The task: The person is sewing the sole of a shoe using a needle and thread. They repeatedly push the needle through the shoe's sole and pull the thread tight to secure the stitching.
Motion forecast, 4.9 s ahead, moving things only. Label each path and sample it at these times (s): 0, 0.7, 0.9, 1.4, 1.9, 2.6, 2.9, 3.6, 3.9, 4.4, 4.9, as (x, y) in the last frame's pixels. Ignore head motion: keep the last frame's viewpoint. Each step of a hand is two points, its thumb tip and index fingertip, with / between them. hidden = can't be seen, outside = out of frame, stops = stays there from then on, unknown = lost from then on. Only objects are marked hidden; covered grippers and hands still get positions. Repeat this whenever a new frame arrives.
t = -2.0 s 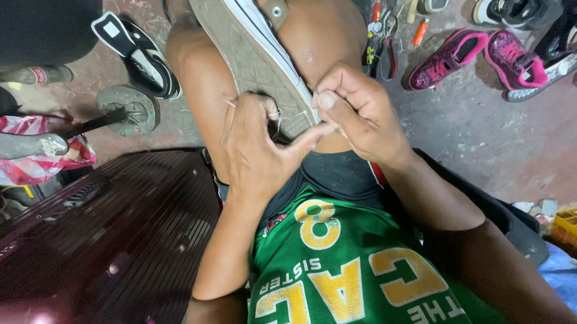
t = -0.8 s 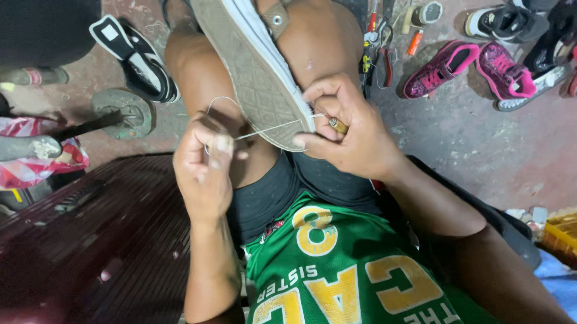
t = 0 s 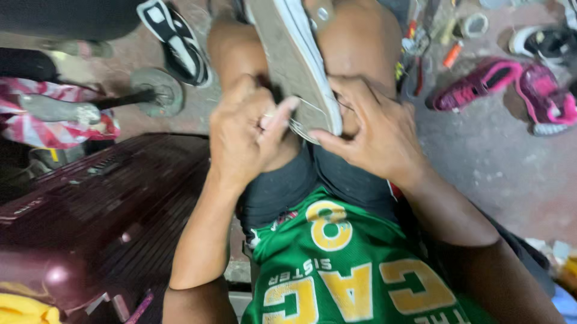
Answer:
khaki canvas sneaker with white trim: (296, 63) (297, 63) (294, 60) (291, 56) (283, 43) (299, 60) (294, 59) (300, 72) stops
wooden-handled stitching awl: (346, 108) (395, 104) (411, 102) (385, 61) (360, 34) (450, 102) (422, 116) (351, 154) (349, 153) hidden hidden
white sewing thread: (305, 117) (358, 112) (351, 108) (314, 107) (307, 96) (303, 108) (348, 134) (332, 153) (330, 152) (311, 111) (311, 111)
left hand: (296, 103)/(266, 119) (321, 129)/(304, 112) (327, 125)/(295, 124) (333, 121)/(282, 120) (326, 116)/(280, 110) (210, 100)/(186, 93) (340, 139)/(283, 75) (322, 145)/(273, 82) (323, 146)/(276, 80) (327, 142)/(281, 79) (340, 143)/(291, 77)
right hand: (311, 135)/(331, 77) (401, 103)/(395, 112) (406, 95)/(396, 108) (359, 72)/(362, 92) (327, 26)/(337, 51) (495, 65)/(455, 70) (424, 113)/(412, 93) (340, 146)/(320, 125) (339, 145)/(321, 124) (349, 155)/(329, 125) (350, 151)/(337, 128)

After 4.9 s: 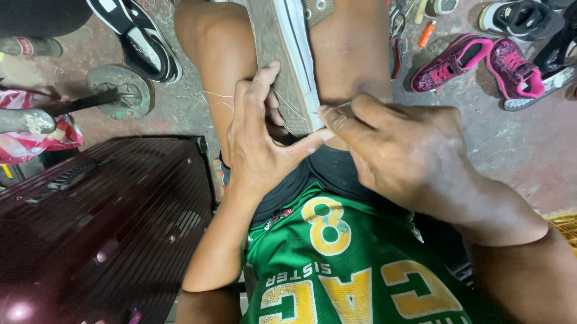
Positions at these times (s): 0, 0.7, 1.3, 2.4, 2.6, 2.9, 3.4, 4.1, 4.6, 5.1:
khaki canvas sneaker with white trim: (285, 59) (278, 57) (273, 43) (266, 39) (269, 43) (268, 44) (268, 49) (279, 69) stops
wooden-handled stitching awl: hidden (343, 108) (368, 79) (370, 78) (365, 76) (361, 75) (357, 84) (361, 87) (360, 99) (366, 104)
white sewing thread: (288, 106) (288, 106) (288, 106) (288, 106) (288, 106) (288, 106) (288, 106) (286, 127) (278, 122) (281, 128)
left hand: (329, 133)/(272, 64) (315, 124)/(284, 78) (319, 112)/(284, 89) (322, 112)/(289, 84) (318, 111)/(285, 80) (312, 115)/(277, 87) (313, 115)/(283, 88) (272, 140)/(254, 125) (278, 152)/(247, 121) (236, 134)/(243, 145)
right hand: (344, 141)/(329, 117) (357, 112)/(334, 98) (343, 91)/(336, 85) (343, 89)/(338, 85) (339, 87)/(334, 83) (331, 93)/(330, 87) (328, 99)/(325, 92) (335, 101)/(336, 96) (339, 106)/(334, 99) (341, 113)/(336, 100)

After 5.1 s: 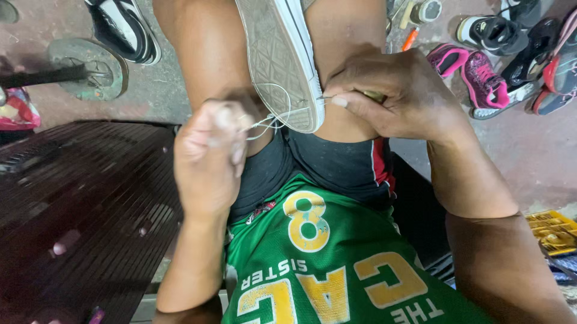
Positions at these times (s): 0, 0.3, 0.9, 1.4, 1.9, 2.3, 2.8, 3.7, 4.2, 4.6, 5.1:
khaki canvas sneaker with white trim: (279, 56) (282, 54) (279, 60) (279, 45) (274, 46) (278, 36) (275, 36) (274, 30) (272, 34) (276, 21) (274, 40)
wooden-handled stitching awl: (362, 95) (350, 101) (349, 84) (349, 70) (368, 81) (363, 99) hidden hidden hidden hidden (375, 101)
white sewing thread: (275, 112) (298, 107) (301, 110) (309, 94) (327, 91) (359, 100) (353, 85) (355, 96) (356, 100) (334, 99) (315, 93)
left hand: (226, 116)/(234, 128) (280, 106)/(288, 97) (291, 105)/(281, 99) (298, 95)/(287, 86) (323, 110)/(275, 76) (354, 112)/(353, 93) (342, 119)/(346, 106) (347, 120)/(350, 44) (341, 125)/(327, 53) (340, 123)/(313, 43) (289, 108)/(275, 97)
right hand: (337, 102)/(332, 88) (337, 103)/(337, 95) (325, 110)/(336, 96) (327, 88)/(380, 66) (378, 81)/(422, 80) (366, 103)/(417, 101) (365, 87)/(414, 89) (331, 113)/(337, 102) (561, 59)/(560, 39) (417, 94)/(414, 62) (356, 114)/(365, 67)

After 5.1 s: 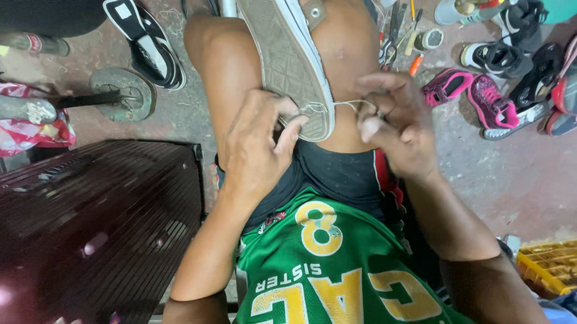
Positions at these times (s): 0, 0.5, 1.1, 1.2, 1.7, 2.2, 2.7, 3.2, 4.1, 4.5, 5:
khaki canvas sneaker with white trim: (288, 63) (288, 62) (290, 69) (287, 68) (288, 58) (284, 63) (283, 69) (289, 69) (295, 62) (291, 49) (289, 62)
wooden-handled stitching awl: (379, 112) (357, 125) (356, 122) (356, 120) (351, 118) (342, 119) (344, 113) (356, 123) (386, 108) (390, 92) (389, 50)
white sewing thread: (325, 106) (289, 111) (292, 104) (290, 104) (306, 109) (265, 135) (271, 116) (295, 122) (308, 112) (301, 118) (308, 125)
left hand: (301, 119)/(289, 109) (244, 124)/(241, 123) (266, 125)/(241, 92) (290, 127)/(260, 90) (302, 127)/(285, 115) (217, 131)/(183, 162) (194, 114)/(175, 108) (302, 125)/(275, 143) (297, 114)/(291, 101) (313, 108)/(274, 123) (292, 113)/(261, 127)
right hand: (361, 124)/(369, 83) (318, 126)/(334, 85) (318, 126)/(332, 85) (318, 125)/(333, 85) (311, 124)/(323, 80) (306, 128)/(319, 92) (307, 123)/(323, 82) (328, 146)/(346, 68) (353, 109)/(366, 106) (397, 71)/(385, 83) (366, 55)/(367, 78)

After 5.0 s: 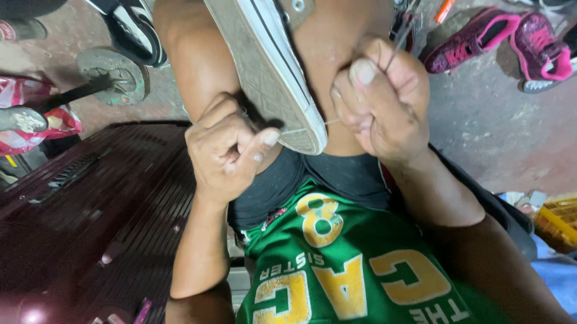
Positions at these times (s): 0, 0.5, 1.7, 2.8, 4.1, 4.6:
khaki canvas sneaker with white trim: (269, 70) (278, 87) (281, 77) (261, 66) stops
wooden-handled stitching awl: (392, 59) (445, 98) (363, 159) (378, 97) (366, 105) (351, 106)
white sewing thread: (302, 129) (297, 114) (207, 79) stops
left hand: (278, 131)/(245, 150) (275, 146)/(198, 124) (321, 151)/(252, 89) (317, 138)/(275, 112) (316, 143)/(272, 116) (309, 142)/(266, 111)
right hand: (361, 68)/(364, 94) (473, 59)/(441, 46) (346, 150)/(323, 134) (343, 108)/(338, 101) (329, 116)/(326, 108) (316, 118)/(318, 109)

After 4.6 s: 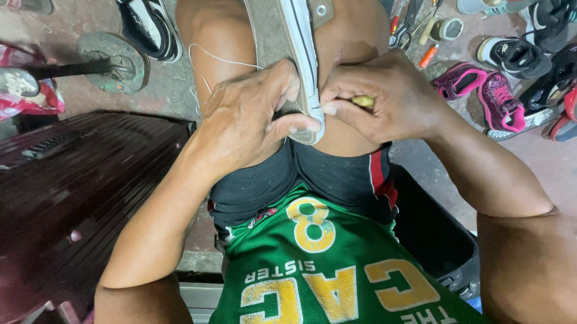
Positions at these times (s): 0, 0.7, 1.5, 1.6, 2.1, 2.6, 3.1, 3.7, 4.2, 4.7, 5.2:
khaki canvas sneaker with white trim: (287, 50) (299, 80) (299, 80) (299, 80) (304, 83) (294, 80) (291, 67) (297, 64) (304, 64) (318, 68) (301, 67)
wooden-handled stitching awl: (359, 103) (375, 98) (365, 123) (368, 123) (349, 127) (348, 115) (347, 105) (370, 108) (376, 115) (354, 140) hidden
white sewing thread: (221, 60) (283, 122) (268, 131) (282, 129) (255, 119) (239, 122) (312, 118) (341, 110) (360, 116) (331, 126) (337, 134)
left hand: (318, 128)/(283, 95) (252, 137)/(240, 137) (220, 132)/(226, 135) (240, 116)/(248, 122) (301, 129)/(301, 118) (297, 123)/(289, 117) (301, 112)/(294, 104) (338, 125)/(303, 90) (351, 125)/(351, 113) (315, 121)/(304, 104) (351, 148)/(350, 94)
right hand: (326, 110)/(329, 102) (343, 106)/(343, 102) (347, 120)/(343, 111) (350, 120)/(345, 109) (349, 122)/(342, 118) (327, 130)/(342, 121) (332, 117)/(372, 107) (375, 113)/(414, 115) (366, 127)/(412, 127) (342, 142)/(348, 133) (350, 147)/(363, 145)

